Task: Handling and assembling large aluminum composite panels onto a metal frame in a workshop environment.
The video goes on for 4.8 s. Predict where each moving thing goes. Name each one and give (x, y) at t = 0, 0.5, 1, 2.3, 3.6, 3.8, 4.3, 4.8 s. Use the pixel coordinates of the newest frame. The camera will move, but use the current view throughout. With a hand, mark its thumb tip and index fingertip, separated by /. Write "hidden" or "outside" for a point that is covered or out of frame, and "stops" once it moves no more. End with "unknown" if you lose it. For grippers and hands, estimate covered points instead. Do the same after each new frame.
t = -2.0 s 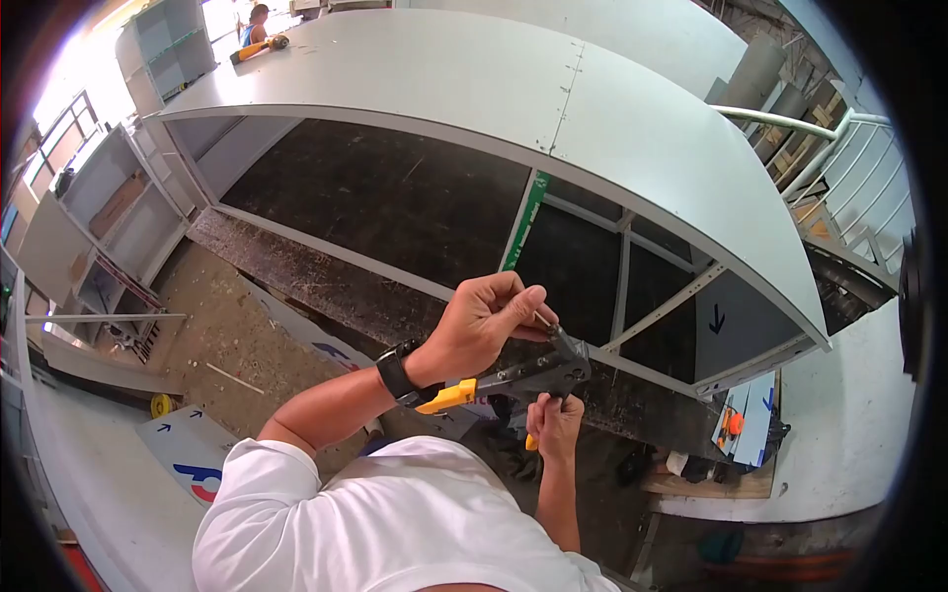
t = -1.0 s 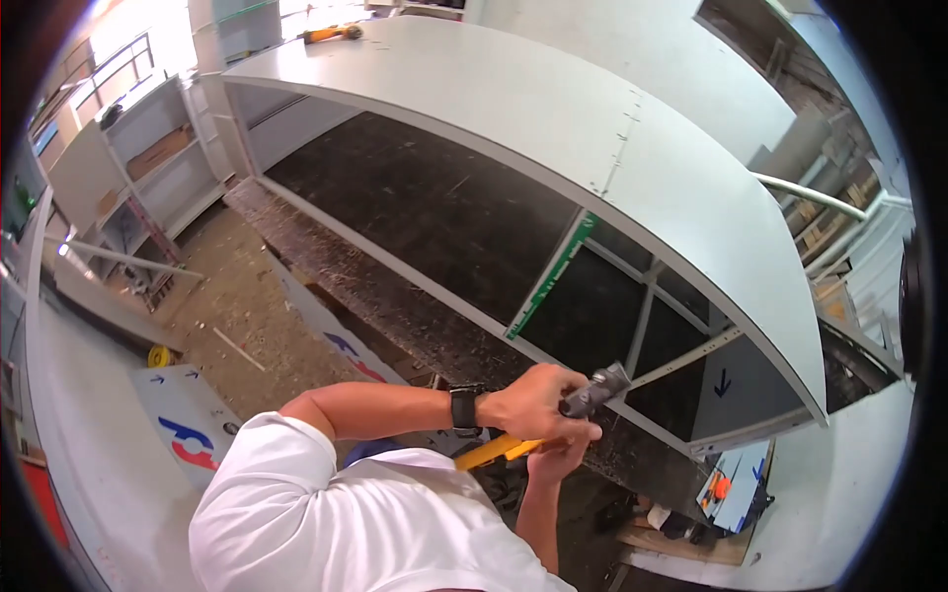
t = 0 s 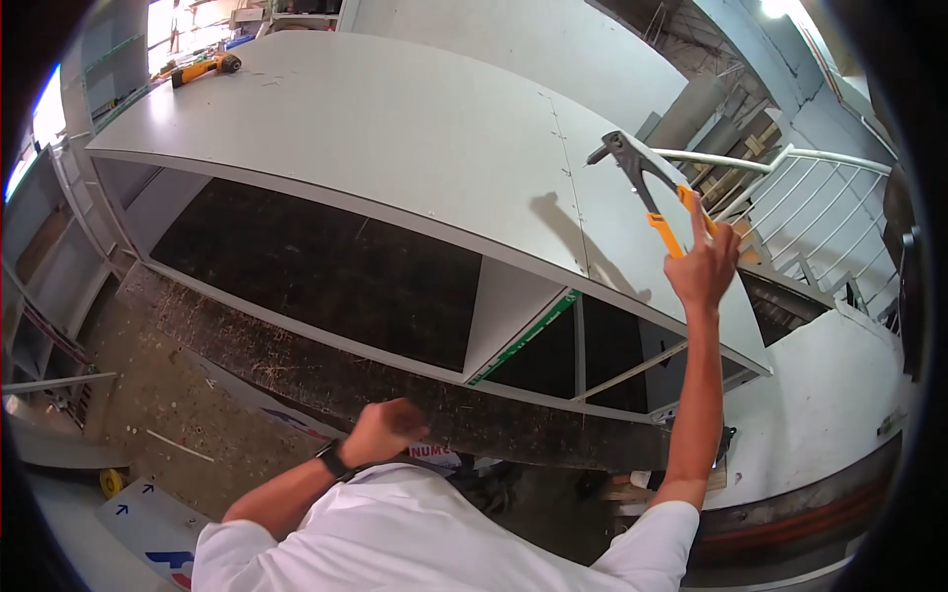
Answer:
hand rivet gun with yellow handles: (656, 192) (634, 190) (623, 179) (622, 182) (624, 190) (650, 188) (617, 181) (640, 186)
small silver blind rivet: (587, 164) (569, 172) (569, 174) hidden hidden hidden hidden hidden
left hand: (421, 433)/(417, 422) (364, 428)/(358, 423) (527, 386)/(536, 373) (635, 211)/(651, 172) (635, 204)/(650, 182) (662, 175)/(668, 155) (638, 199)/(645, 195) (646, 174)/(661, 168)
right hand: (691, 250)/(696, 194) (671, 241)/(665, 188) (672, 221)/(657, 174) (665, 213)/(669, 182) (670, 220)/(675, 194) (680, 213)/(690, 188) (663, 218)/(666, 209) (671, 223)/(685, 188)

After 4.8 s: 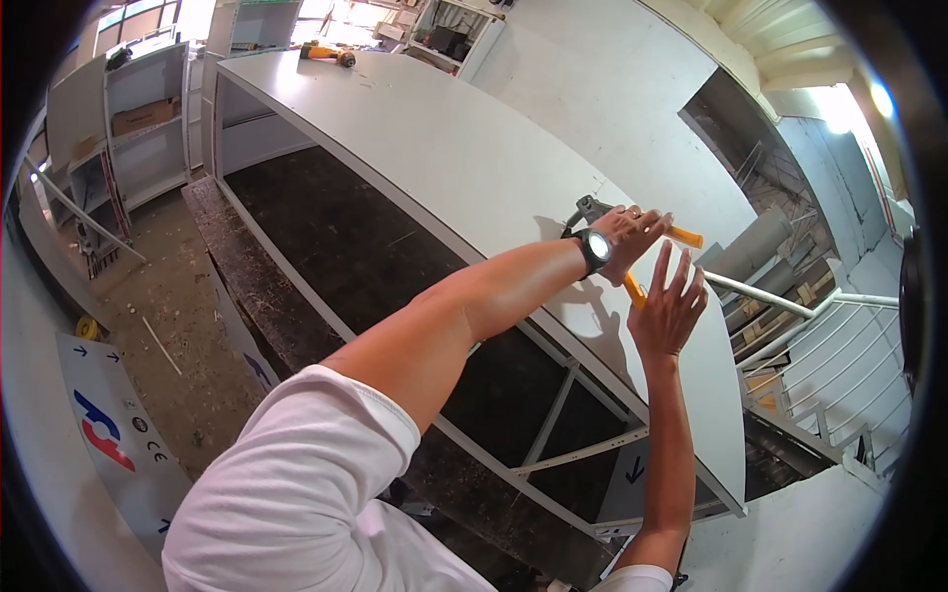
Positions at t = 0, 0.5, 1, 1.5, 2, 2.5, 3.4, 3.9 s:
hand rivet gun with yellow handles: (628, 244) (670, 180) (331, 362) (311, 441) (406, 479) (399, 475) (383, 468) (375, 399)
left hand: (640, 237)/(654, 232) (663, 200)/(693, 208) (340, 369)/(377, 335) (328, 448)/(345, 424) (317, 214)/(322, 187) (368, 70)/(373, 70) (382, 75)/(385, 75) (342, 133)/(343, 127)
right hand: (656, 293)/(670, 247) (672, 290)/(730, 260) (400, 422)/(417, 366) (345, 434)/(342, 424) (434, 505)/(451, 503) (402, 522)/(412, 548) (356, 524)/(374, 522) (377, 430)/(375, 438)

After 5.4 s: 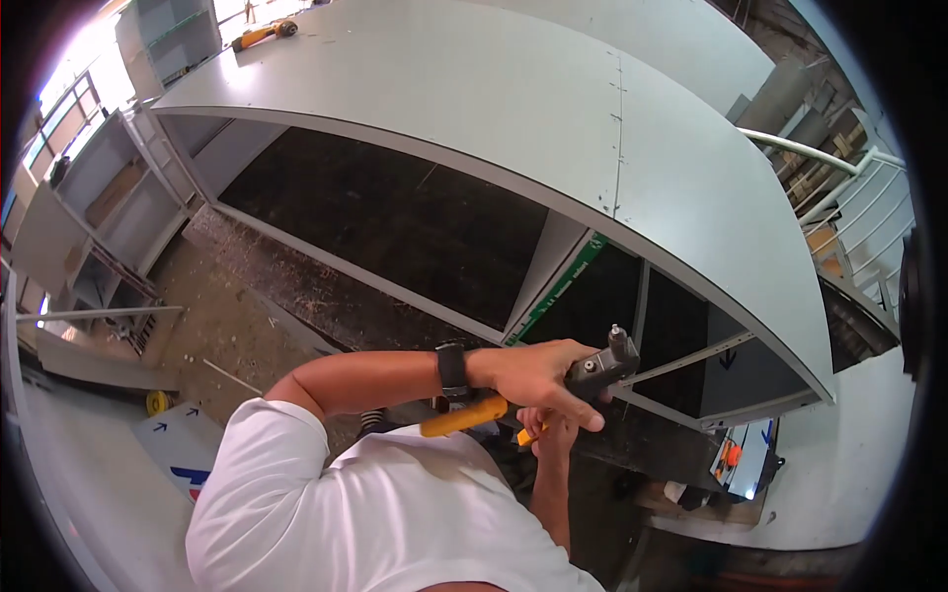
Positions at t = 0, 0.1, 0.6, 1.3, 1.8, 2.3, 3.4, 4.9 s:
hand rivet gun with yellow handles: (541, 400) (565, 400) (715, 354) (683, 88) (661, 82) (655, 83) (651, 83) (668, 92)
small silver blind rivet: (615, 329) (620, 303) (633, 188) (630, 82) (615, 83) (616, 84) (614, 84) hidden
left hand: (596, 400)/(602, 375) (606, 421)/(611, 394) (721, 400)/(741, 304) (340, 390)/(337, 387) (307, 417)/(302, 414) (290, 354)/(288, 350) (273, 361)/(272, 360) (606, 24)/(631, 16)
right hand: (560, 399)/(540, 413) (569, 396)/(548, 401) (647, 402)/(701, 387) (721, 129)/(714, 84) (698, 115)/(690, 77) (696, 113)/(681, 75) (690, 108)/(679, 76) (710, 124)/(696, 83)

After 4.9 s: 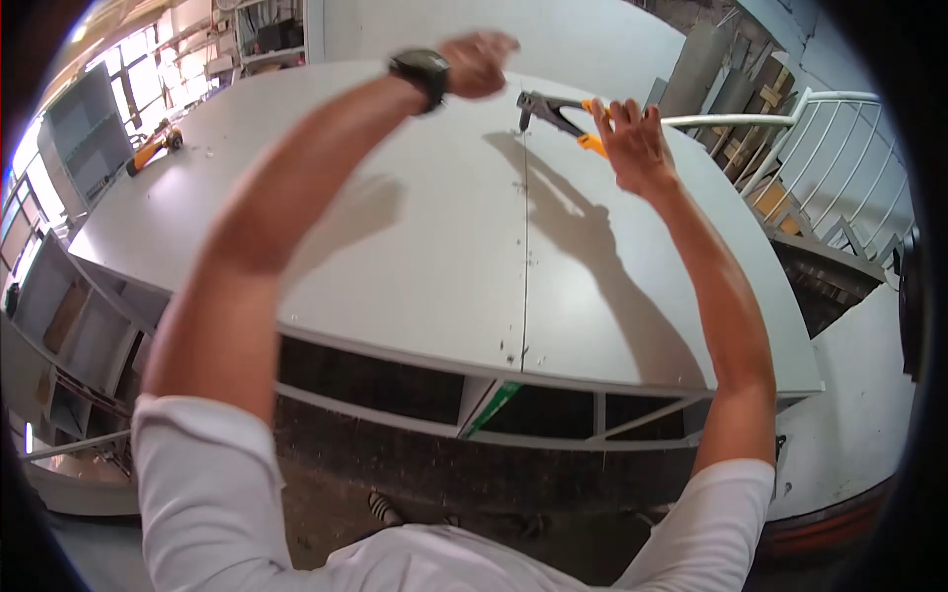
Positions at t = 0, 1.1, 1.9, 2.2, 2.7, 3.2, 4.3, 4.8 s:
hand rivet gun with yellow handles: (572, 121) (558, 120) (556, 120) (586, 106) (595, 127) (567, 125) (151, 49) outside
left hand: (479, 59)/(509, 38) (564, 140)/(576, 94) (578, 152)/(585, 117) (584, 140)/(588, 94) (588, 138)/(598, 95) (587, 147)/(589, 136) outside unknown
right hand: (629, 145)/(603, 100) (611, 138)/(591, 99) (619, 141)/(613, 126) (633, 121)/(628, 94) (621, 153)/(615, 114) (619, 155)/(622, 145) outside unknown

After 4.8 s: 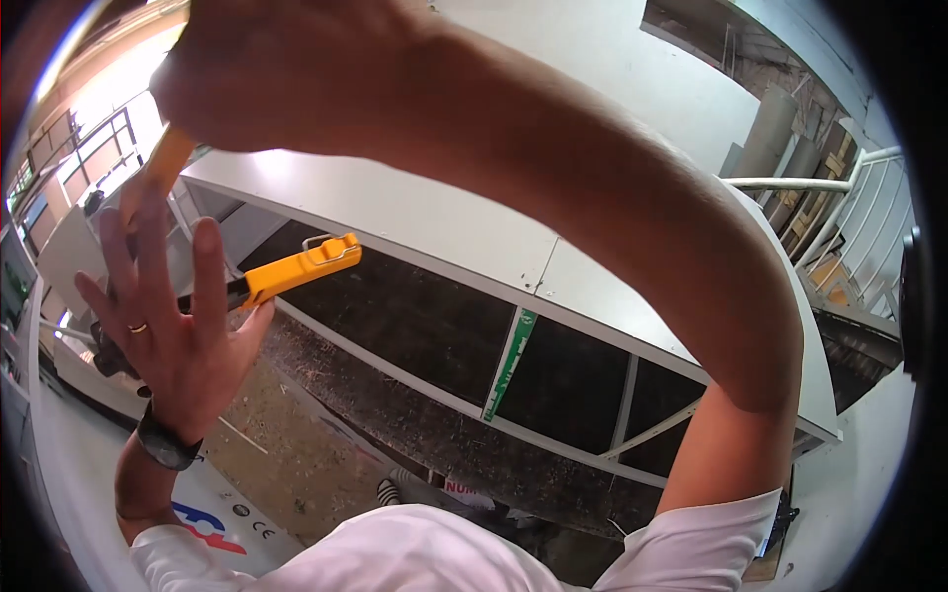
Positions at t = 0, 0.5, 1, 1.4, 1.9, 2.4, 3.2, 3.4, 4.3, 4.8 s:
hand rivet gun with yellow handles: (207, 281) (428, 356) (510, 454) (579, 512) (507, 496) (487, 477) (491, 465) (469, 470) (423, 445) (360, 377)
small silver blind rivet: hidden hidden hidden hidden hidden hidden hidden hidden (299, 152) (291, 280)
left hand: (249, 297)/(216, 219) (256, 420)/(224, 395) (282, 439)/(275, 431) (282, 486)/(276, 480) (293, 471)/(287, 469) (297, 490)/(293, 489) (282, 133)/(285, 128) (309, 126)/(314, 124) (312, 157)/(312, 156) (290, 268)/(293, 276)
right hand: (207, 109)/(227, 95) (496, 264)/(559, 303) (573, 440)/(577, 456) (584, 539)/(568, 551) (523, 519)/(527, 534) (515, 490)/(522, 498) (510, 479)/(520, 496) (485, 495)/(491, 514) (433, 463)/(432, 473) (378, 387)/(372, 400)

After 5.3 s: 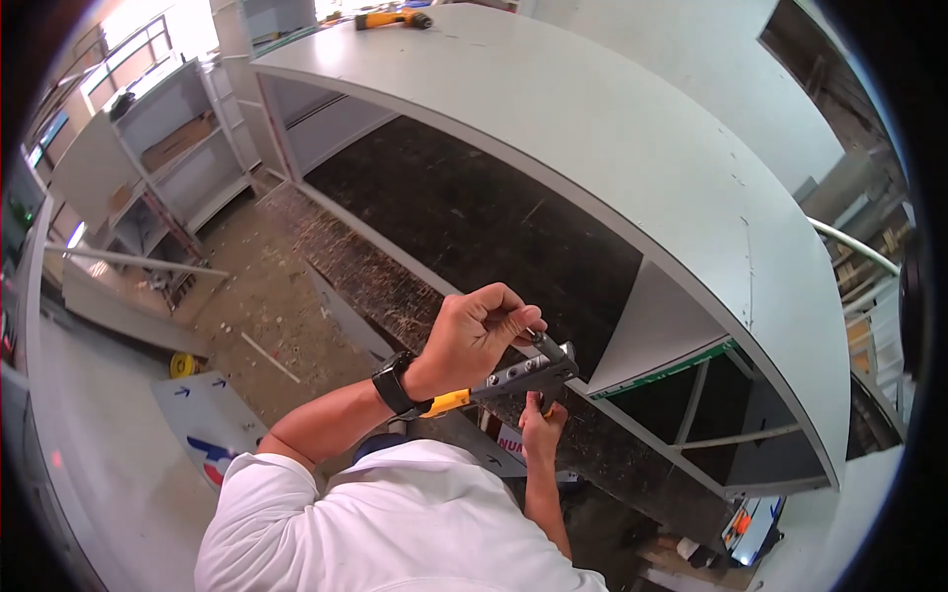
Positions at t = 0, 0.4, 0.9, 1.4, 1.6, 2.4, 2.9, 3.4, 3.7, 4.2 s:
hand rivet gun with yellow handles: (504, 385) (450, 411) (310, 342) (188, 345) (199, 378) (197, 335) (180, 259) (233, 195) (274, 155) (340, 104)
left hand: (532, 319)/(527, 324) (484, 367)/(485, 337) (308, 339)/(314, 330) (193, 323)/(189, 331) (200, 366)/(200, 376) (197, 324)/(200, 337) (185, 251)/(181, 259) (238, 194)/(234, 198) (275, 155)/(271, 161) (339, 105)/(335, 108)
right hand: (530, 394)/(530, 409) (479, 404)/(483, 409) (325, 343)/(331, 333) (264, 308)/(269, 307) (251, 287)/(257, 285) (226, 220)/(233, 217) (272, 209)/(279, 211) (320, 178)/(326, 185) (348, 170)/(351, 177) (383, 142)/(381, 147)

